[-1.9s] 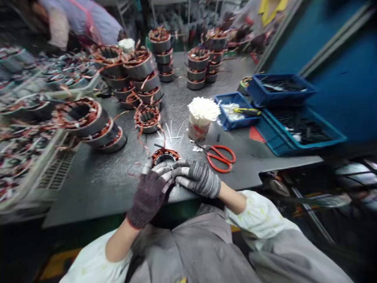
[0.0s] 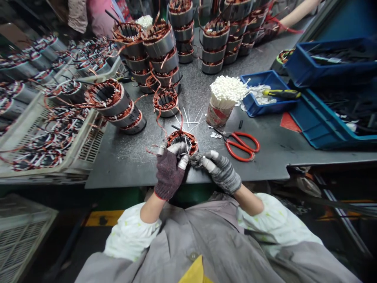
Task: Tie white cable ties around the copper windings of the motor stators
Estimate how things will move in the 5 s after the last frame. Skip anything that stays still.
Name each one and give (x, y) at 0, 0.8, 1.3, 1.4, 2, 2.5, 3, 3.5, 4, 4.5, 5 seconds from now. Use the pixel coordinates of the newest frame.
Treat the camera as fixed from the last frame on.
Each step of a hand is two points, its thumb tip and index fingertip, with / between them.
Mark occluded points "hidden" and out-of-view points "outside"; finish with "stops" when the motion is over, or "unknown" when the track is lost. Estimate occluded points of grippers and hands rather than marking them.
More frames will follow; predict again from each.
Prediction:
white cable tie: (188, 149) (193, 155) (194, 158) (195, 158) (194, 155) (204, 152) (190, 149) (209, 156) (212, 135) (203, 122) (203, 119)
white cable tie: hidden hidden hidden hidden hidden hidden hidden hidden hidden (251, 100) (197, 166)
left hand: (184, 155)/(183, 146) (190, 160)/(194, 154) (190, 160)/(193, 154) (190, 160)/(193, 154) (190, 161)/(194, 154) (190, 157)/(192, 152) (192, 157)/(190, 153) (173, 156)/(176, 157) (181, 162)/(186, 157) (185, 160)/(189, 154) (186, 158)/(188, 153)
right hand: (200, 160)/(196, 161) (195, 158)/(193, 159) (199, 158)/(197, 159) (198, 158)/(196, 158) (196, 158)/(192, 157) (216, 141)/(212, 149) (184, 147)/(187, 157) (185, 156)/(181, 156) (229, 119)/(227, 120) (276, 86)/(276, 91) (209, 183)/(205, 187)

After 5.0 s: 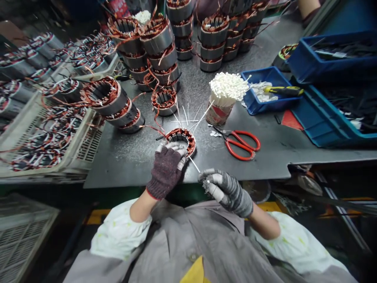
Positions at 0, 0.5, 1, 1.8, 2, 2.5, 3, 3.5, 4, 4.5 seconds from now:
copper-wound motor stator: (180, 145) (179, 144) (180, 144) (179, 146) (179, 145) (179, 145) (178, 145) (179, 145) (178, 146) (191, 153)
white cable tie: (202, 118) (203, 118) (203, 118) (204, 119) (205, 118) (205, 119) (204, 119) (204, 119) (204, 120) (210, 122)
white cable tie: (196, 166) (195, 166) (194, 162) (195, 168) (189, 172) (192, 175) (191, 157) (192, 155) (190, 156) (234, 138)
left hand: (184, 158)/(186, 153) (185, 159)/(187, 154) (184, 156)/(184, 146) (183, 155)/(177, 139) (185, 155)/(177, 138) (187, 151)/(184, 142) (186, 157)/(190, 151) (187, 161)/(191, 154) (184, 160)/(186, 153) (194, 171)/(196, 170)
right hand: (208, 183)/(204, 188) (208, 180)/(202, 183) (199, 167)/(197, 161) (189, 165)/(190, 162) (193, 173)/(186, 170) (190, 172)/(185, 169) (191, 160)/(194, 161) (189, 158)/(191, 158) (190, 156)/(191, 162) (195, 157)/(191, 162)

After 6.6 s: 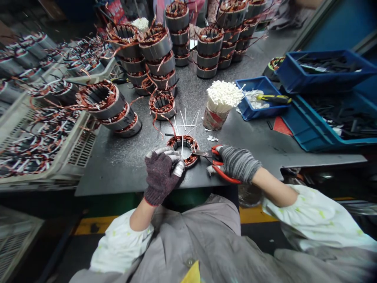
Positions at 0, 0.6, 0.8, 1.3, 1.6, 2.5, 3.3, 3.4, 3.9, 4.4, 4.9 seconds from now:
copper-wound motor stator: (183, 152) (180, 153) (180, 152) (180, 153) (173, 157) (91, 74) (96, 53) stops
copper-wound motor stator: (163, 105) (163, 105) (163, 105) (163, 105) (163, 105) (163, 105) (161, 105) (161, 105) (187, 153) (183, 152) (182, 154)
red-handled scissors: (219, 162) (229, 155) (232, 153) (240, 147) (245, 147) stops
left hand: (180, 162)/(179, 161) (171, 160)/(176, 156) (170, 159)/(175, 155) (192, 170)/(188, 154) (182, 167)/(176, 160) (111, 101)/(99, 80) (171, 110)/(166, 110) (170, 108)/(165, 109) (198, 169)/(192, 158) (176, 160)/(181, 155) (190, 196)/(201, 191)

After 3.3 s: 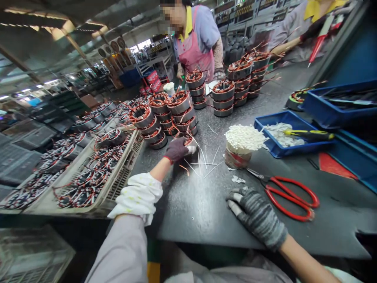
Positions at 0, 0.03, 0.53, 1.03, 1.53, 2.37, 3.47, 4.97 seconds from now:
copper-wound motor stator: (186, 146) (185, 147) (212, 197) (209, 199) (207, 200) (209, 202) stops
left hand: (194, 149)/(189, 148) (193, 147)/(188, 148) (227, 218)/(219, 202) (201, 206)/(206, 199) (221, 260)/(234, 257) (214, 217)/(215, 205) (216, 212)/(214, 201) (222, 222)/(226, 212)
right hand: (232, 200)/(228, 198) (232, 200)/(228, 198) (240, 190)/(236, 187) (210, 218)/(205, 203) (212, 214)/(210, 208) unknown

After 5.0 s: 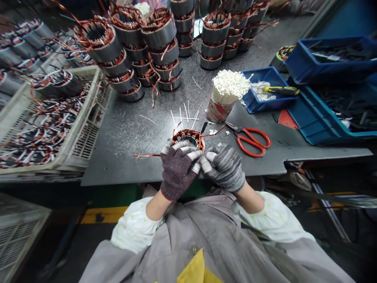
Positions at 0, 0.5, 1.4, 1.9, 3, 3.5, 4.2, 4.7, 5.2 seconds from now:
copper-wound motor stator: (188, 145) (187, 145) (195, 152) (191, 152) (184, 142) stops
white cable tie: (201, 156) (210, 162) (199, 134) (215, 136) hidden hidden hidden hidden hidden
white cable tie: hidden hidden hidden hidden (242, 107) (204, 163) (197, 155) (196, 156) (195, 153)
left hand: (198, 162)/(202, 154) (193, 161)/(194, 154) (199, 172)/(202, 165) (195, 167)/(195, 165) (188, 157)/(191, 151) (188, 159)/(191, 153) (188, 153)/(187, 145) (191, 158)/(197, 151) (192, 159)/(196, 150)
right hand: (205, 159)/(206, 161) (206, 155)/(201, 159) (210, 144)/(206, 145) (199, 154)/(195, 157) (251, 106)/(253, 105) (221, 183)/(215, 187) (201, 158)/(198, 158) (198, 158)/(197, 158) (197, 157)/(196, 157)

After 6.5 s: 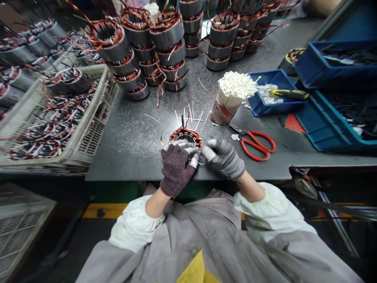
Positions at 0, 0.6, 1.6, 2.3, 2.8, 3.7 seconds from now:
white cable tie: (201, 161) (201, 155) (221, 147) (219, 129) (214, 120) (216, 117)
white cable tie: hidden hidden hidden (257, 86) (214, 150) (195, 159)
left hand: (195, 155)/(195, 151) (196, 156)/(198, 151) (179, 162)/(185, 158) (189, 163)/(195, 159) (189, 159)/(196, 151) (191, 158)/(194, 151)
right hand: (201, 146)/(202, 154) (214, 147)/(213, 154) (192, 151)/(189, 155) (258, 88)/(254, 91) (223, 166)/(222, 160) (203, 174)/(195, 174)

